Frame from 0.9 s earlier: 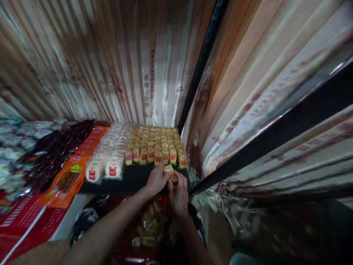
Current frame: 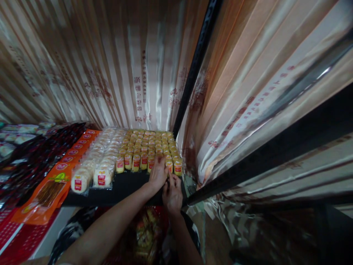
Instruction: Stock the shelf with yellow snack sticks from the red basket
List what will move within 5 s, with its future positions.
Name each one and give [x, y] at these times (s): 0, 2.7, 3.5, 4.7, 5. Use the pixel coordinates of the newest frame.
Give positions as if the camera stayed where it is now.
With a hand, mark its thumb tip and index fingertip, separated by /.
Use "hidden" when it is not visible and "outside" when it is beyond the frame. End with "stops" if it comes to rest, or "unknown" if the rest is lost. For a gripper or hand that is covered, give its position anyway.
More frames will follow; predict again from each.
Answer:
yellow snack stick with red label: hidden hidden [130, 230] [140, 217] [138, 211]
left hand: [166, 168]/[167, 156] [133, 257]/[135, 256] [122, 230]/[124, 228] [130, 217]/[135, 224] [130, 211]/[133, 211]
right hand: [168, 183]/[169, 171] [138, 248]/[136, 247] [136, 228]/[138, 215] [147, 212]/[147, 206] [147, 210]/[147, 211]

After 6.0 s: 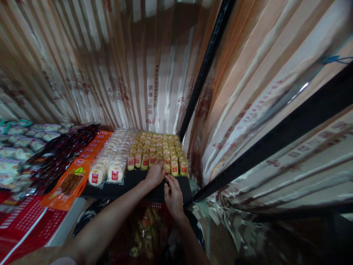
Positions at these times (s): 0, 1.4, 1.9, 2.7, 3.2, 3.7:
left hand: [163, 169]/[167, 164] [175, 177]/[178, 173] [178, 179]/[183, 172] [175, 176]/[180, 169] stops
right hand: [167, 184]/[164, 175] [180, 179]/[182, 168] [181, 179]/[185, 169] [180, 170]/[183, 165] [184, 168]/[184, 164] [184, 165]/[181, 161]

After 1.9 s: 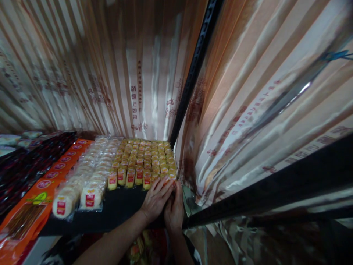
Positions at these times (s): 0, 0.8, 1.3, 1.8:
right hand: [172, 196]/[177, 182] [171, 185]/[175, 177] [176, 183]/[176, 175] [175, 179]/[172, 172]

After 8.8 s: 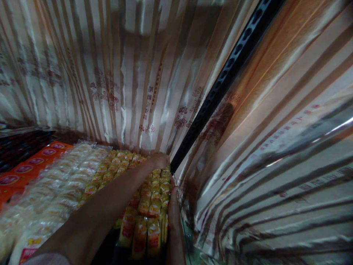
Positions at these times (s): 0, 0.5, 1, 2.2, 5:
left hand: [166, 165]/[168, 165] [165, 164]/[166, 166] [168, 177]/[167, 165] [160, 183]/[157, 169] [156, 187]/[154, 171]

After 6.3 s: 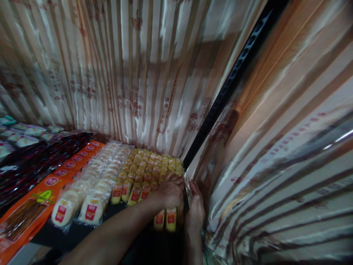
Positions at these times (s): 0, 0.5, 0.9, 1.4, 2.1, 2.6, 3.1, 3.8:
left hand: [185, 191]/[187, 188] [164, 183]/[167, 173] [144, 196]/[141, 178] [139, 199]/[139, 184] [138, 195]/[134, 180] [137, 194]/[135, 179] [133, 197]/[134, 181] [126, 207]/[135, 201]
right hand: [197, 196]/[191, 183] [183, 196]/[179, 185] [141, 161]/[145, 155] [137, 161]/[142, 154] [130, 161]/[135, 156] [126, 160]/[130, 155] [146, 211]/[151, 196] [138, 221]/[136, 207]

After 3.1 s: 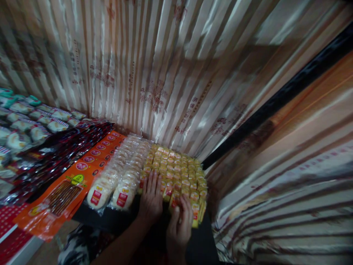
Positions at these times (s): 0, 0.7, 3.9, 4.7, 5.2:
left hand: [160, 192]/[161, 177] [154, 201]/[161, 196] [170, 180]/[169, 166] [172, 171]/[172, 164] [170, 163]/[168, 156]
right hand: [177, 208]/[180, 195] [166, 215]/[161, 201] [150, 188]/[153, 179] [151, 188]/[156, 182] [149, 187]/[158, 178]

